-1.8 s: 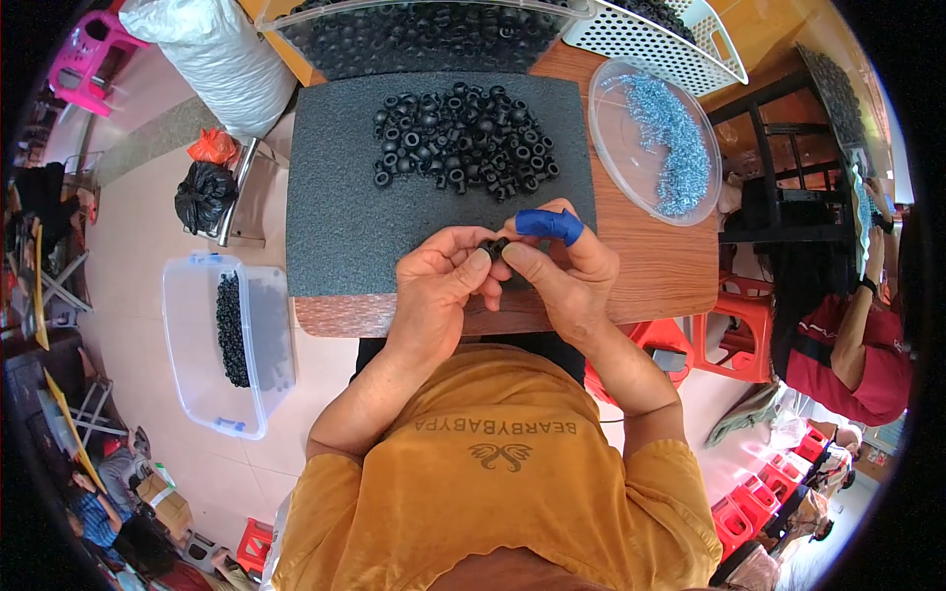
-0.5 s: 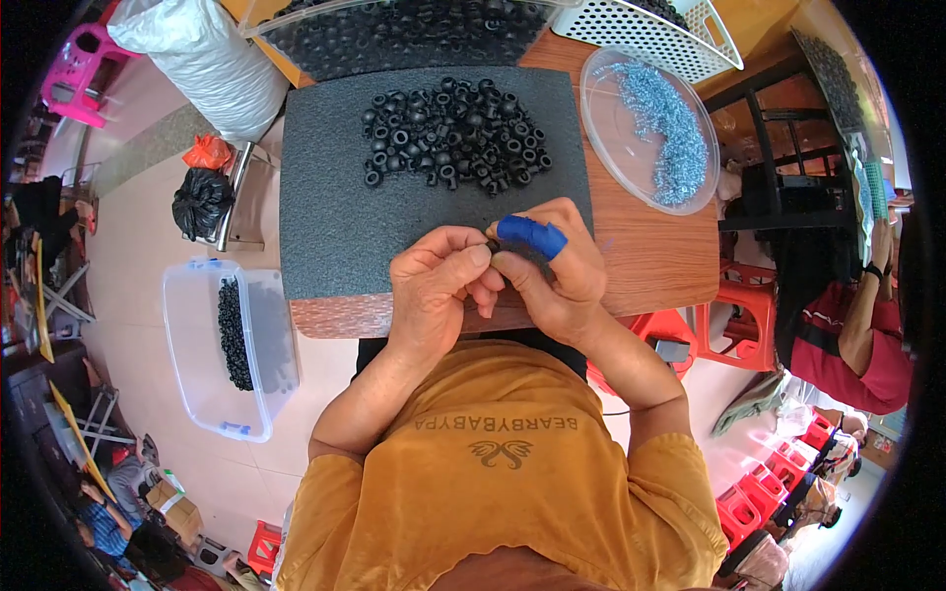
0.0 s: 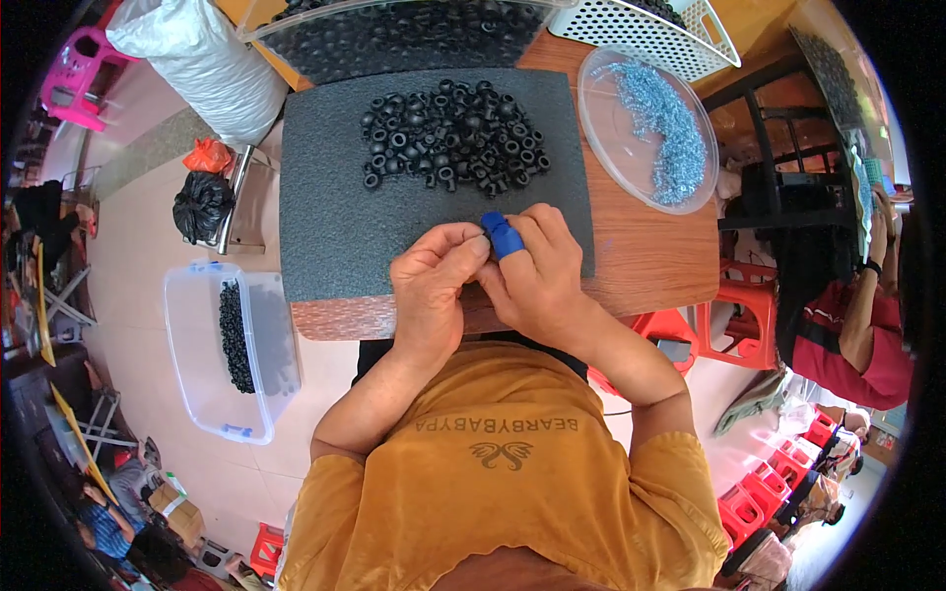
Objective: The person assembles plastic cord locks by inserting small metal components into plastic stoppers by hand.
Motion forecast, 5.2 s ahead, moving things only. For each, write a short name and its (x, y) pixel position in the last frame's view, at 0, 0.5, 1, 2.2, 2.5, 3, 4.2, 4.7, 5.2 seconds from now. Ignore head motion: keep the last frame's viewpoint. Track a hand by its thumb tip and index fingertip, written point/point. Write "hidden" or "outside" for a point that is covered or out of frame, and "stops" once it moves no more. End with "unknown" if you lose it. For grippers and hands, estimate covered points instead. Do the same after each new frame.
left hand: (475, 240)/(483, 235) (476, 248)/(495, 250) (477, 250)/(489, 246) (409, 172)/(397, 132) (424, 188)/(413, 137) (400, 213)/(382, 179) (491, 227)/(486, 200) (484, 224)/(476, 194) (486, 225)/(487, 210)
right hand: (485, 258)/(494, 225) (488, 272)/(509, 258) (502, 292)/(512, 281) (623, 13)/(641, 20) (621, 104)/(633, 104) (598, 136)/(608, 135) (504, 226)/(502, 201) (499, 229)/(500, 198) (503, 227)/(500, 206)

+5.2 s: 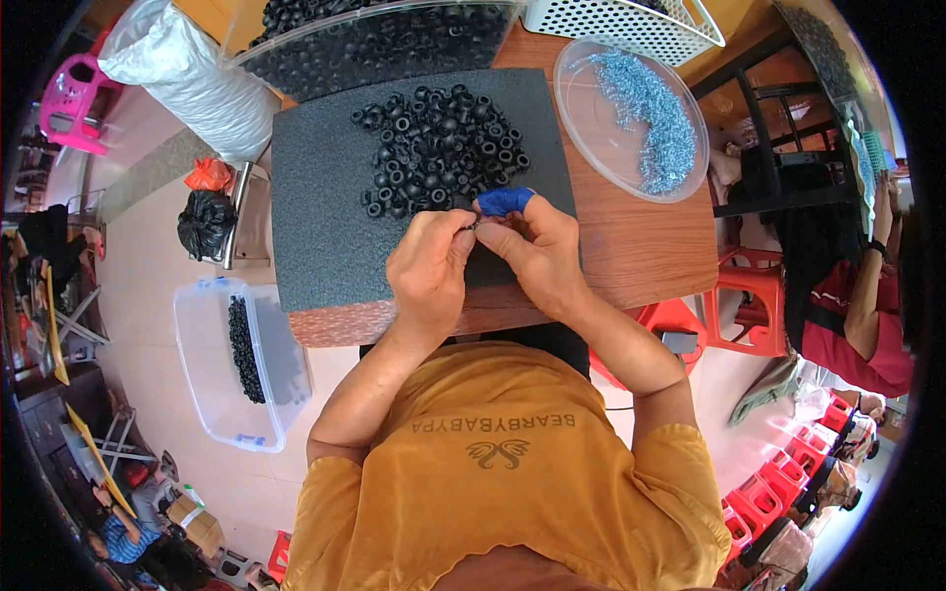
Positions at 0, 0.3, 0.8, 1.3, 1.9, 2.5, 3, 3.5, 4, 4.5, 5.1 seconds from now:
bunch of small metal springs: (473, 226) (476, 223) (476, 223) (480, 223) (482, 226) (482, 223) (481, 217) (489, 223) (497, 230) stops
small metal spring: hidden hidden hidden hidden hidden hidden hidden (480, 211) (495, 211) stops
left hand: (467, 228)/(467, 213) (469, 230)/(470, 222) (460, 227)/(454, 206) (473, 229)/(475, 215) (479, 235)/(480, 203) (467, 217)/(472, 201) (470, 218)/(470, 197) (432, 223)/(432, 204) (396, 233)/(393, 216) (399, 222)/(407, 192) (392, 226)/(395, 202)
right hand: (486, 228)/(482, 208) (487, 227)/(485, 204) (493, 223)/(494, 198) (489, 226)/(491, 203) (495, 219)/(496, 198) (497, 217)/(498, 190) (492, 220)/(492, 191) (495, 216)/(499, 193) (509, 210)/(509, 190) (517, 211)/(518, 192) (509, 214)/(509, 192)

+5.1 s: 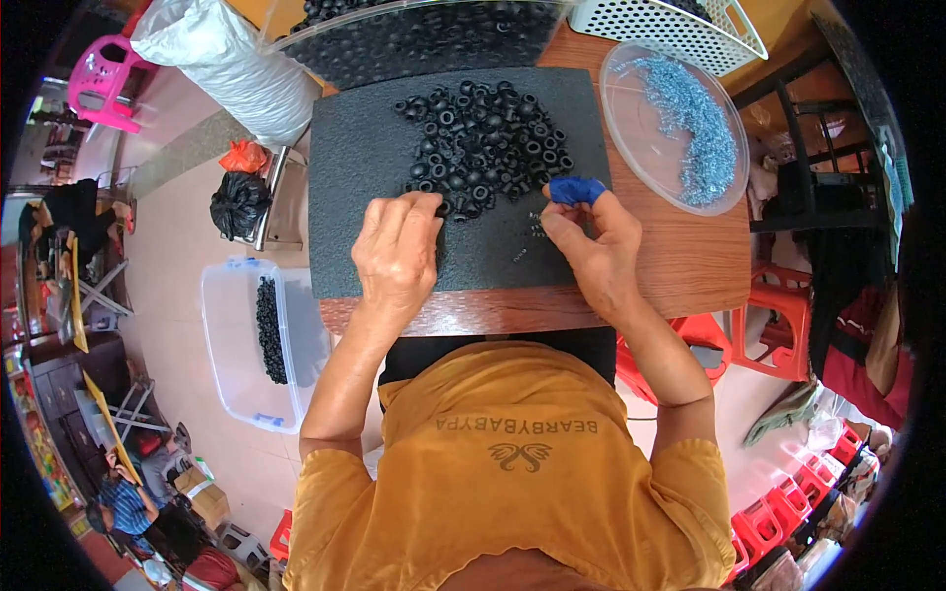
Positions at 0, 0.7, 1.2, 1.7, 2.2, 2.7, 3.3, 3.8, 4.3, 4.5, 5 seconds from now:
small metal spring: (535, 216) (531, 220) (497, 257) (496, 263) (495, 269) (448, 253) (419, 249) hidden hidden hidden hidden
black cord lock body: hidden hidden (481, 253) (492, 267) (492, 268) (446, 253) (419, 249) (460, 232) (462, 236) (468, 241) (486, 249)
black cord lock plunger: hidden hidden hidden hidden hidden hidden hidden (468, 241) (482, 242) (488, 242) (503, 243)
left hand: (430, 219)/(436, 195) (439, 231)/(441, 211) (477, 258)/(471, 231) (494, 281)/(490, 251) (492, 276)/(493, 252) (443, 255)/(444, 235) (410, 251)/(416, 234) (452, 231)/(459, 217) (461, 238)/(460, 219) (469, 245)/(465, 224) (484, 257)/(487, 231)
right hand: (549, 215)/(551, 193) (545, 220)/(549, 196) (515, 256)/(513, 227) (511, 267)/(519, 233) (507, 268)/(514, 264) (542, 243)/(550, 230) (467, 251)/(470, 241) (483, 246)/(477, 223) (489, 262)/(486, 240) (489, 266)/(486, 252) (515, 248)/(517, 229)

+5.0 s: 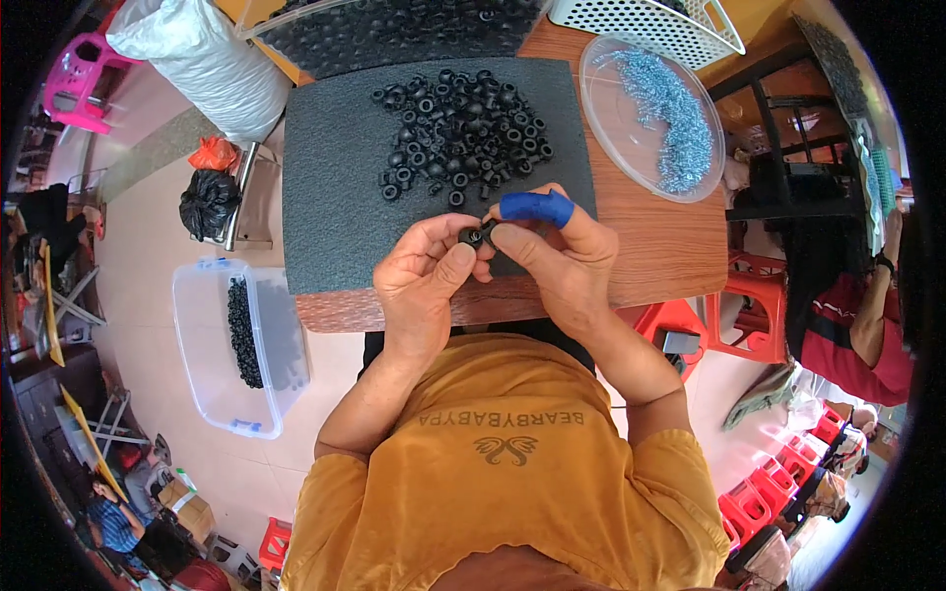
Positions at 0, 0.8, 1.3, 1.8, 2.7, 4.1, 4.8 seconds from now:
black cord lock body: (470, 236) (476, 242) (497, 251) (496, 249) (495, 244) (503, 248) (549, 196)
black cord lock plunger: (489, 229) (491, 239) (503, 240) (503, 243) hidden hidden hidden
left hand: (469, 245)/(470, 219) (472, 247)/(477, 225) (478, 247)/(498, 236) (489, 247)/(499, 234) (488, 245)/(495, 232) (488, 235)/(499, 233) (508, 251)/(519, 252)
right hand: (501, 234)/(504, 215) (503, 247)/(508, 225) (517, 241)/(518, 227) (512, 250)/(517, 232) (508, 244)/(516, 232) (507, 260)/(515, 233) (531, 285)/(540, 275)

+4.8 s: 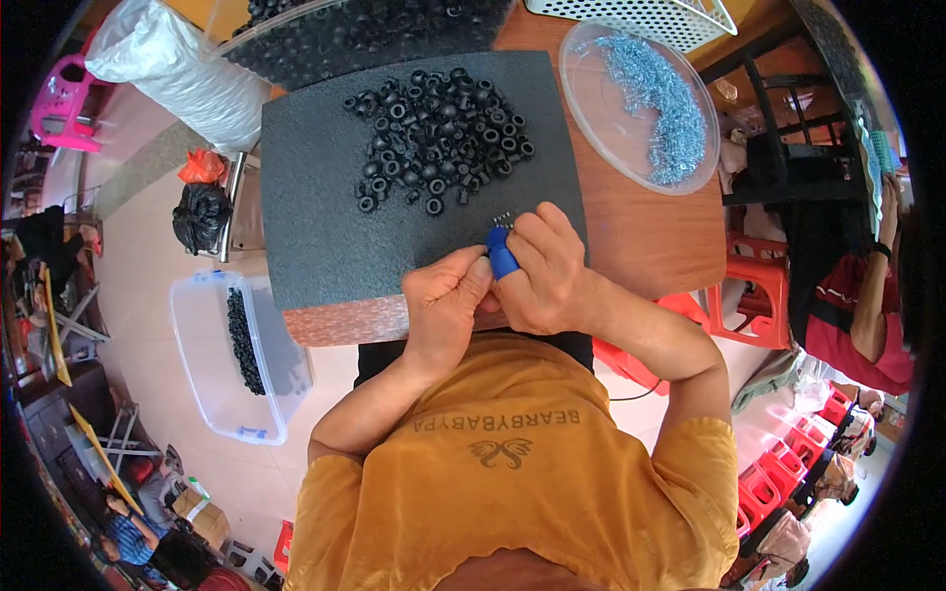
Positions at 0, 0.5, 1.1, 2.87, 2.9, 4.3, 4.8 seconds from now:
black cord lock body: (528, 198) (561, 155) hidden hidden hidden hidden hidden
black cord lock body: hidden hidden hidden (434, 224) (434, 224) (451, 257) (392, 260)
small metal spring: hidden (481, 250) (481, 250) (450, 234) (450, 234) hidden (392, 259)
left hand: (489, 257)/(502, 256) (432, 238)/(434, 221) (433, 223)/(433, 205) (423, 226)/(429, 208) (422, 226)/(427, 207) (447, 261)/(457, 237) (384, 262)/(393, 246)
right hand: (516, 290)/(524, 280) (538, 179)/(584, 174) outside (463, 234)/(461, 211) (463, 234)/(461, 210) (465, 256)/(484, 232) (420, 227)/(420, 214)

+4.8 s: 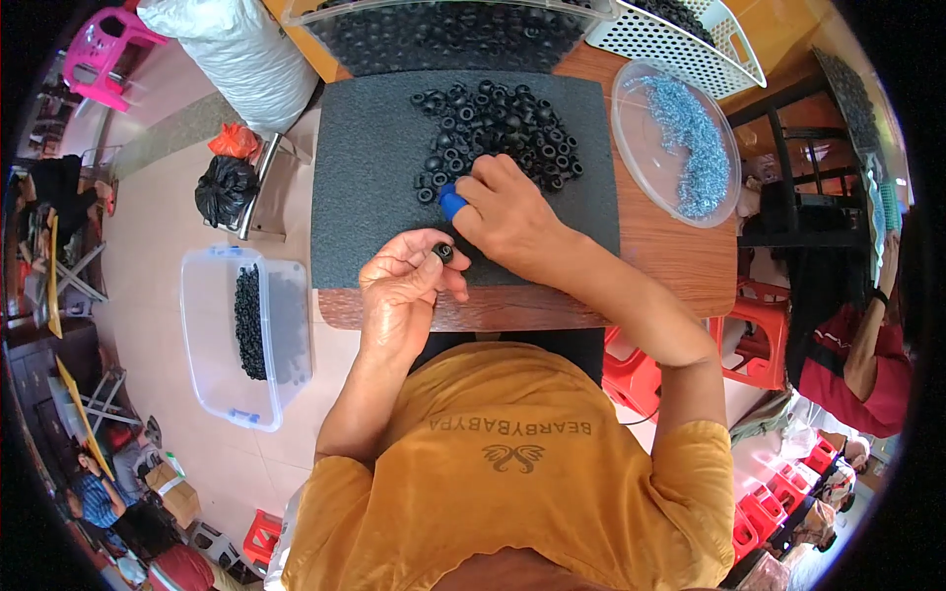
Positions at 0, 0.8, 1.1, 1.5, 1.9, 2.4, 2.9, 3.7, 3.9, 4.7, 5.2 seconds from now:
black cord lock body: (442, 253) (460, 228) (463, 225) (467, 221) (488, 230) (503, 237) (506, 239) (509, 242) (511, 243) (512, 245) (522, 248)
small metal spring: (443, 251) (457, 235) (461, 229) (468, 220) (488, 228) hidden hidden hidden hidden hidden hidden
black cord lock plunger: hidden (473, 235) (478, 237) (487, 240) (511, 234) (517, 235) (524, 235) (522, 239) (523, 239) (526, 239) hidden
left hand: (435, 253)/(443, 240) (453, 224)/(458, 213) (466, 224)/(469, 212) (467, 226)/(465, 212) (480, 233)/(490, 217) (500, 241)/(509, 225) (504, 242)/(511, 228) (509, 249)/(512, 231) (512, 249)/(517, 233) (514, 251)/(519, 235) (516, 252)/(525, 241)
right hand: (470, 226)/(472, 213) (485, 246)/(478, 216) (491, 262)/(486, 228) (495, 247)/(502, 224) (524, 235)/(532, 206) (528, 238)/(533, 203) (535, 236)/(543, 201) (530, 243)/(536, 209) (530, 245)/(538, 211) (539, 245)/(548, 221) (539, 254)/(547, 227)

